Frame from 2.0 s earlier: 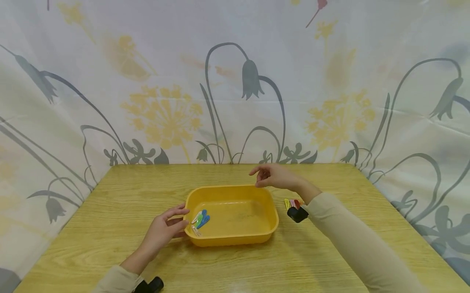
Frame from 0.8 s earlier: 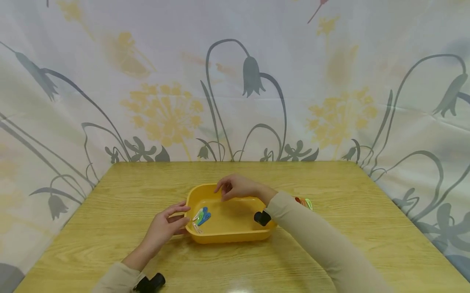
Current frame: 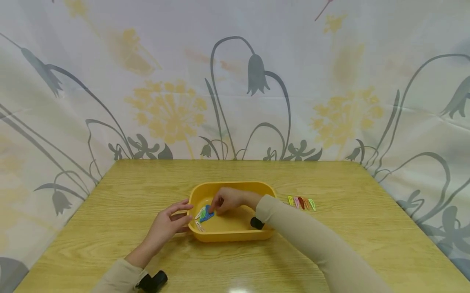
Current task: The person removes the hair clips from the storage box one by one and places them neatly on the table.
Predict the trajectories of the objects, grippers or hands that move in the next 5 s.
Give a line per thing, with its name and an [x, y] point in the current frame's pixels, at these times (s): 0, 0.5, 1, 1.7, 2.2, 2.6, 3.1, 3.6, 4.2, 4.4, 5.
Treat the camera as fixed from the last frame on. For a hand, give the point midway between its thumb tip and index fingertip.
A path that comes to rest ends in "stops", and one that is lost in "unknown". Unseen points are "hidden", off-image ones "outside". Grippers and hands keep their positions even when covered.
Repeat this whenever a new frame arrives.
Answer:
blue hair clip: [207, 216] [213, 211] [212, 214] [208, 216] [208, 216] [208, 218] [207, 214] [209, 214] [210, 212] [210, 208] [220, 194]
blue hair clip: [208, 209] [213, 209] [211, 209] [213, 213] [220, 214] [225, 214] stops
right hand: [217, 212] [225, 212] [217, 217] [214, 215] [212, 214] [211, 216] [210, 213] [211, 215] [212, 210] [213, 206] [222, 193]

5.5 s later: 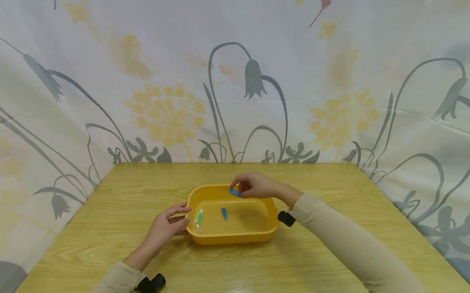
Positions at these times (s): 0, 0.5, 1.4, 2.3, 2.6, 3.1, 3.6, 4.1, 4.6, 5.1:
blue hair clip: [236, 193] [248, 193] [271, 193] [295, 195] [302, 197] [309, 201] [317, 205] stops
right hand: [237, 192] [249, 192] [272, 191] [296, 193] [304, 195] [310, 197] [317, 202] [316, 205] [311, 191] [298, 179]

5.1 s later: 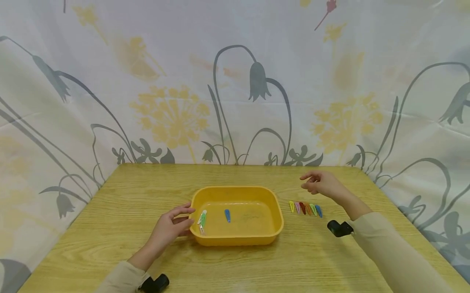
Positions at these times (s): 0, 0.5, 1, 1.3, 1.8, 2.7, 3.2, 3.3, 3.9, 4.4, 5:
blue hair clip: [228, 216] [228, 216] [228, 216] [228, 216] [228, 216] [226, 216] [225, 215] [225, 214] [224, 206] [228, 193] [244, 188]
right hand: [302, 182] [286, 175] [267, 174] [254, 176] [235, 192] [229, 213] [227, 214] [227, 214] [227, 206] [231, 195] [246, 189]

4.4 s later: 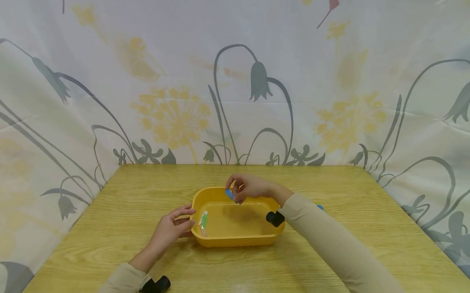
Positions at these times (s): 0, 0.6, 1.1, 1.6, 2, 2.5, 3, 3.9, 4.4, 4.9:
blue hair clip: [230, 194] [246, 189] [261, 190] [282, 190] [296, 190] [314, 194] [330, 204] [328, 211] stops
right hand: [232, 195] [248, 189] [262, 190] [283, 189] [296, 189] [314, 193] [329, 201] [327, 208] [326, 199] [317, 187]

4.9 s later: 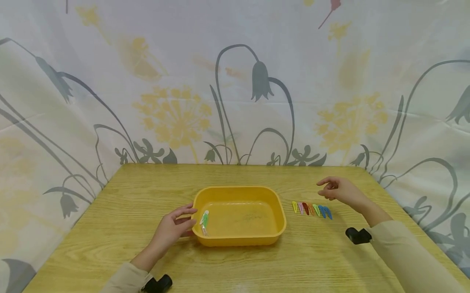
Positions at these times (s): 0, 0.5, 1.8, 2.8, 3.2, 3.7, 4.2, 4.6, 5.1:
pale pink hair clip: [204, 231] [204, 231] [204, 231] [204, 231] [204, 231] [204, 231] [205, 229] [214, 224] [221, 220]
right hand: [318, 188] [308, 182] [274, 173] [245, 181] [231, 194] [219, 209] [212, 225] [221, 219] [224, 216]

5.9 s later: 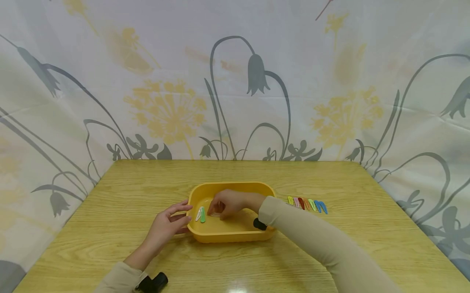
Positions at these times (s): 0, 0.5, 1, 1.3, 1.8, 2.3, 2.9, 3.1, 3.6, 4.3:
pale pink hair clip: [216, 215] [216, 212] [218, 200] [219, 194] [230, 187] [246, 185] [266, 188] [273, 188] [288, 192] [309, 198]
right hand: [217, 216] [218, 212] [220, 198] [221, 193] [232, 186] [246, 185] [267, 186] [274, 188] [288, 191] [309, 196]

